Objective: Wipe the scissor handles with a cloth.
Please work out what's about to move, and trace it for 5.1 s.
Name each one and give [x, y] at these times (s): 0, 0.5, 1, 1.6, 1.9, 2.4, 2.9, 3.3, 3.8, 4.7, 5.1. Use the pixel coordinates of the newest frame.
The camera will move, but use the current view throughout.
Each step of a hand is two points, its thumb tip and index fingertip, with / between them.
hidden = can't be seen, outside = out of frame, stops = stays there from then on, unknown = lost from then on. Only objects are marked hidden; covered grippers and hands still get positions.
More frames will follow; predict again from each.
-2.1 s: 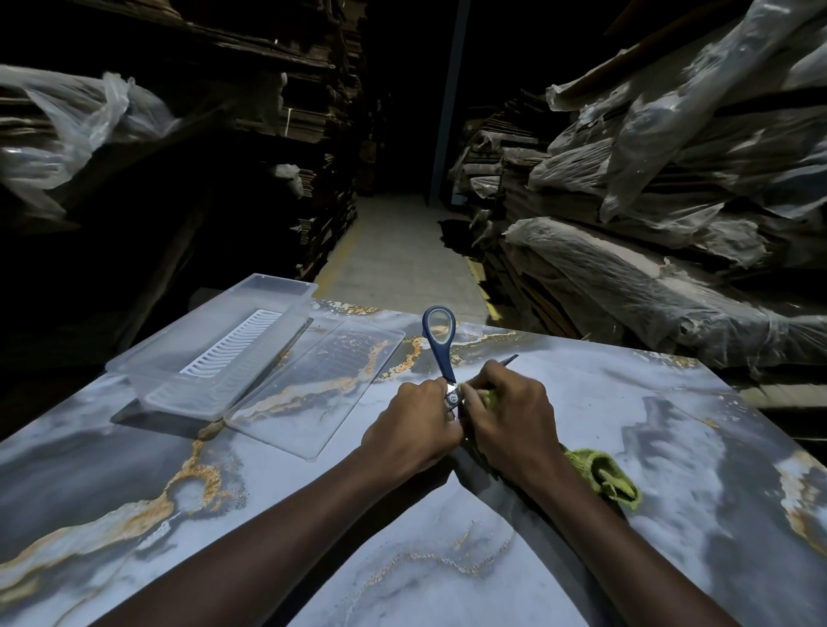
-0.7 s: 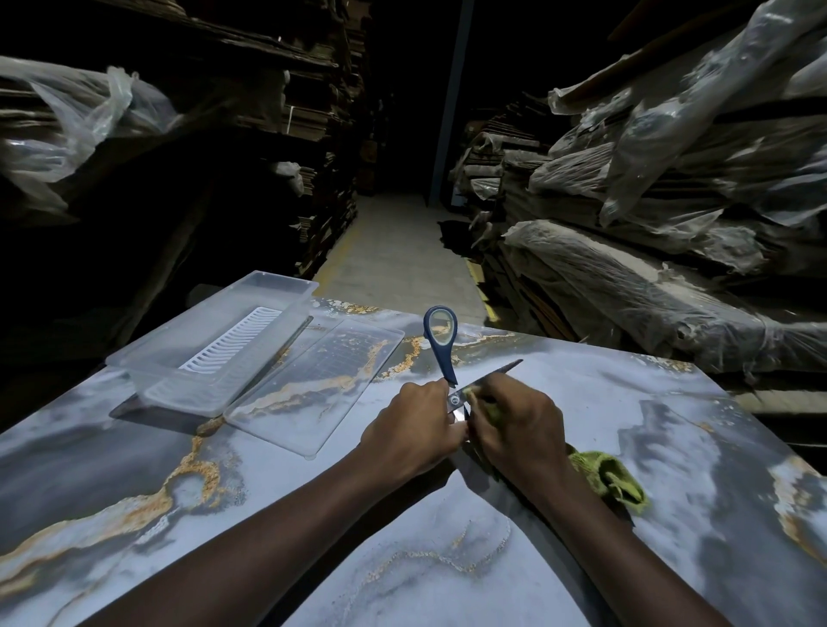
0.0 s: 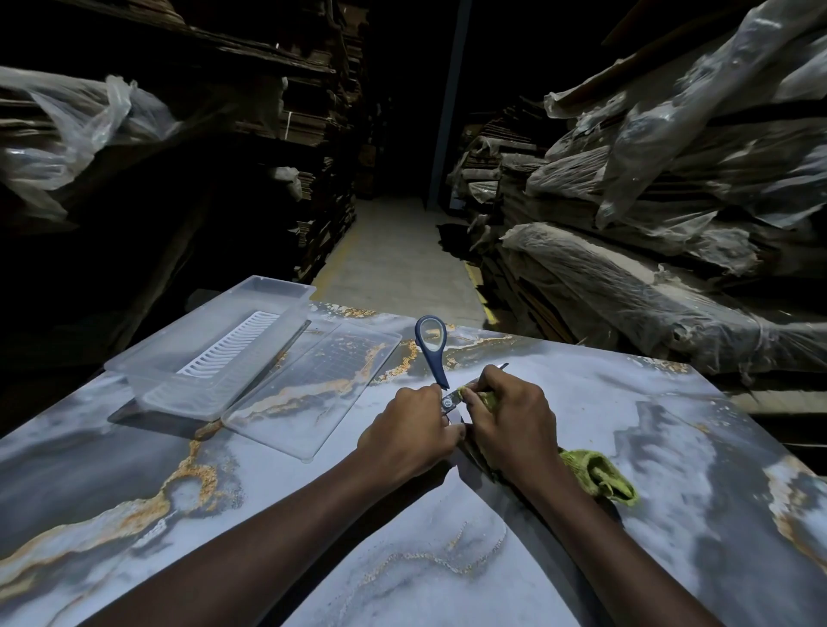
green cloth: [591, 473] [594, 472] [598, 479] [611, 480] [552, 471] [566, 490] [565, 493] [558, 489] [556, 492] [556, 495] [566, 500]
left hand: [463, 418]/[441, 406] [470, 421]/[440, 405] [478, 425]/[442, 407] [482, 428]/[444, 399] [483, 427]/[443, 399] [483, 426]/[442, 402] stops
right hand: [465, 390]/[477, 398] [471, 390]/[483, 400] [490, 376]/[502, 389] [504, 367]/[516, 382] [526, 355]/[528, 364] [518, 362]/[515, 356] [508, 370]/[500, 364] [523, 363]/[512, 356] [510, 367]/[504, 365] [521, 364]/[512, 364] [536, 368]/[527, 368]

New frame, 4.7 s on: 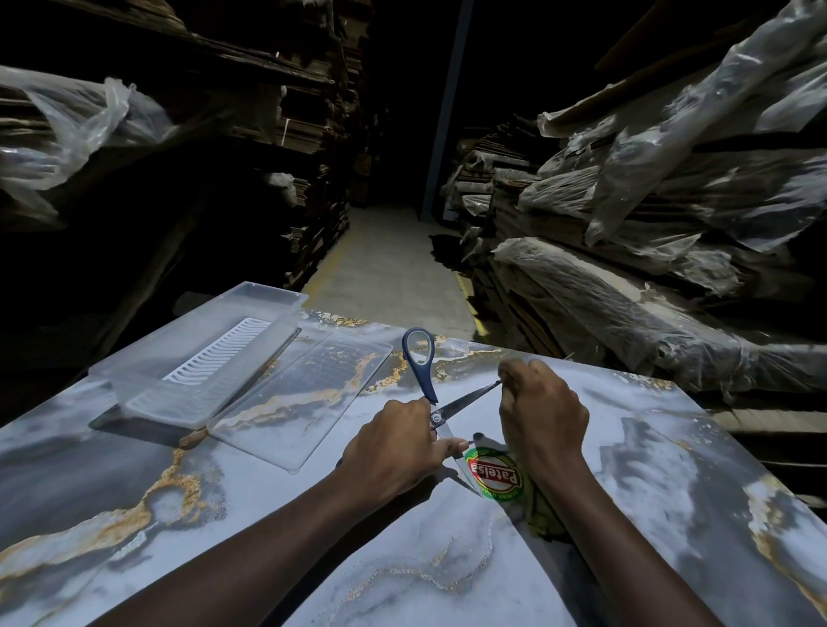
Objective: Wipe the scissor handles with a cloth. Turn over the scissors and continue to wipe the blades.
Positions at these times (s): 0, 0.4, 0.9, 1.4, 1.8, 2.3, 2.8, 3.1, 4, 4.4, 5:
blue-handled scissors: [435, 418] [436, 416] [437, 415] [437, 414] [434, 415] [432, 430] [447, 365] [445, 379] [428, 388] [430, 383] [405, 374]
green cloth: [543, 511] [552, 516] [560, 507] [557, 510] [543, 517] [553, 513] [553, 510] [555, 511] [605, 491] [604, 491] [599, 485]
left hand: [470, 438]/[430, 415] [468, 436]/[431, 417] [468, 433]/[434, 416] [466, 433]/[431, 417] [465, 433]/[429, 418] [432, 423]/[419, 421] [419, 374]/[426, 361] [436, 371]/[430, 368] [391, 406]/[401, 388] [410, 379]/[400, 386] [403, 390]/[406, 373]
right hand: [510, 379]/[502, 378] [525, 382]/[517, 382] [546, 379]/[536, 376] [533, 384]/[525, 384] [502, 385]/[497, 387] [524, 392]/[516, 395] [523, 394]/[516, 398] [516, 395]/[509, 401] [454, 448]/[474, 453] [458, 440]/[474, 450] [463, 431]/[456, 431]

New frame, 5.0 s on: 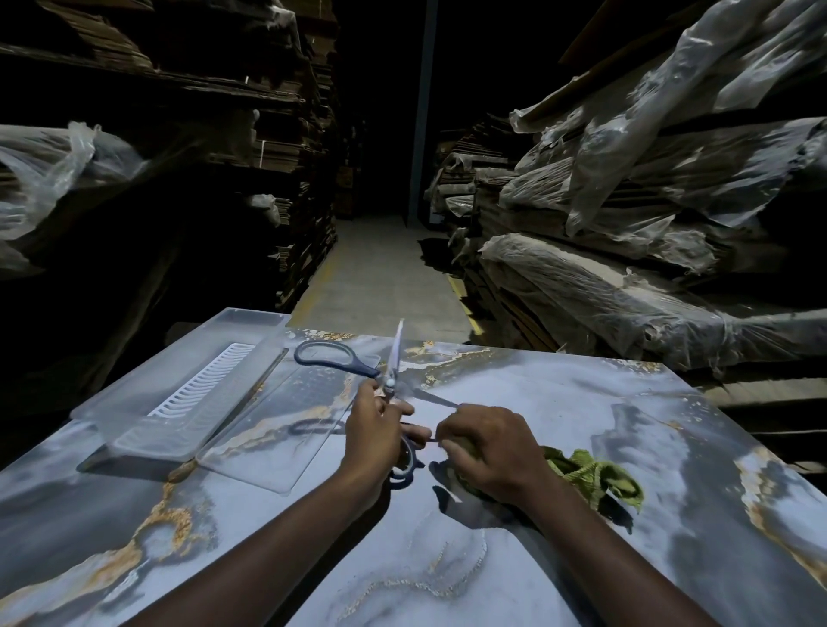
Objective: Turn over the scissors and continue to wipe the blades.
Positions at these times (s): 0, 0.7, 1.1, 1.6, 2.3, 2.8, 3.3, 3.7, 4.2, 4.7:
blue-handled scissors: [389, 384] [380, 384] [382, 386] [379, 386] [378, 385] [385, 390] [422, 414] [421, 399] [423, 400] [425, 416]
green cloth: [585, 476] [481, 400] [474, 426] [480, 393] [503, 405] [501, 397] [449, 406] [463, 409] [479, 408] [480, 410]
left hand: [388, 401]/[390, 383] [377, 402]/[384, 382] [379, 402]/[386, 383] [375, 401]/[383, 387] [375, 401]/[385, 396] [383, 404]/[393, 396] [437, 437]/[425, 417] [434, 415]/[421, 393] [435, 415]/[428, 396] [445, 435]/[433, 418]
right hand: [449, 435]/[443, 436] [500, 408]/[480, 334] [504, 394]/[513, 364] [456, 459]/[449, 424] [467, 394]/[485, 411] [467, 423]/[466, 404] [434, 410]/[447, 391] [468, 414]/[456, 389] [463, 397]/[469, 381] [468, 396]/[464, 389]

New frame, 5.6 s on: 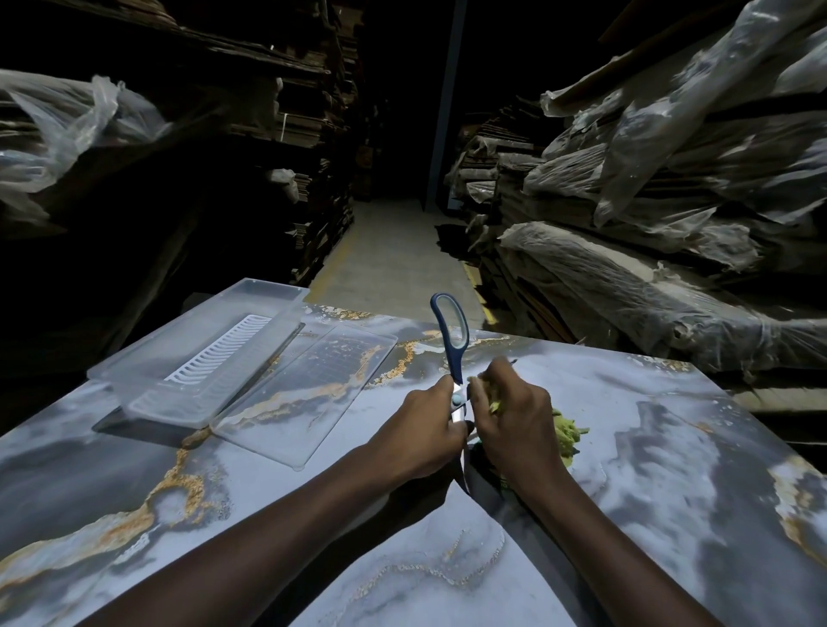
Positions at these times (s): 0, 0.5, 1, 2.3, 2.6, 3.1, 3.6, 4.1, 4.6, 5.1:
green cloth: [558, 433] [501, 406] [498, 403] [517, 396] [513, 397] [497, 401] [505, 390] [500, 393] [537, 384] [526, 389]
left hand: [470, 414]/[464, 392] [471, 419]/[461, 379] stops
right hand: [477, 377]/[490, 384] [472, 387]/[484, 393] [468, 388]/[485, 396] [489, 382]/[502, 390] [482, 382]/[496, 390] [464, 388]/[482, 398] [472, 379]/[487, 391] [477, 377]/[491, 384] [518, 360]/[527, 373] [503, 364]/[513, 373]

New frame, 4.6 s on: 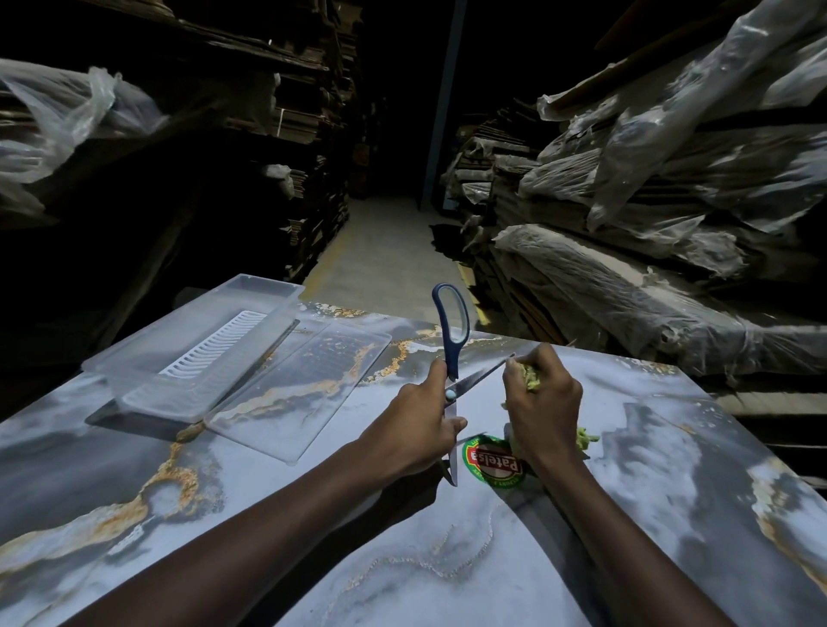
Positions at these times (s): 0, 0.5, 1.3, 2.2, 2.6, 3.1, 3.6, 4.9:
green cloth: [527, 384] [517, 389] [516, 391] [488, 396] [562, 436] [487, 398] [571, 439] [487, 394]
right hand: [509, 360]/[518, 373] [495, 364]/[504, 372] [492, 371]/[502, 376] [466, 377]/[480, 382] [468, 378]/[482, 381] [464, 380]/[478, 385] [478, 373]/[492, 378] [468, 379]/[482, 379]

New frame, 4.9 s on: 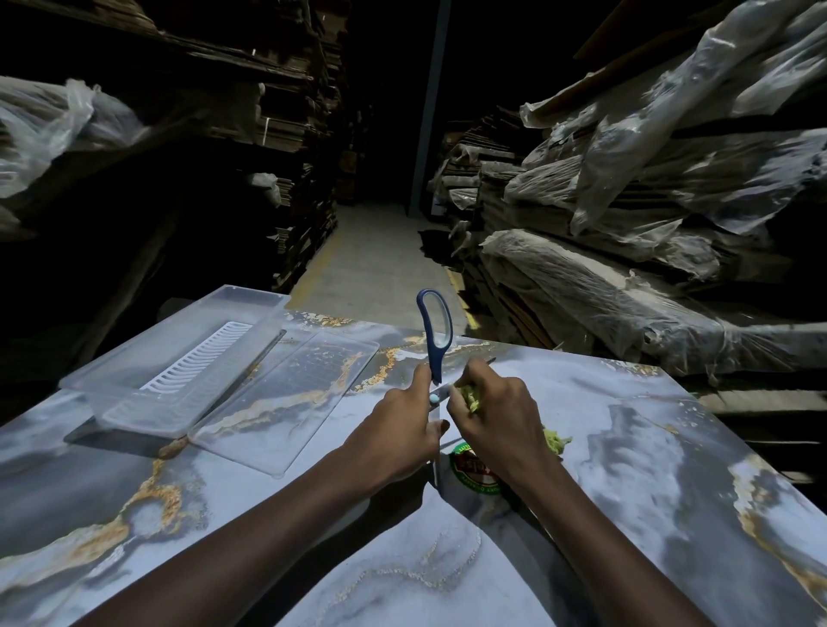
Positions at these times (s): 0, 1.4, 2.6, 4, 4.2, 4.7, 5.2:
green cloth: [473, 401] [482, 385] [483, 397] [518, 377] [513, 375] [519, 380] [525, 387]
right hand: [454, 386]/[467, 386] [461, 374]/[473, 380] [459, 385]/[473, 389] [495, 360]/[505, 366] [498, 363]/[507, 366] [503, 361]/[511, 367] [504, 364]/[515, 373]

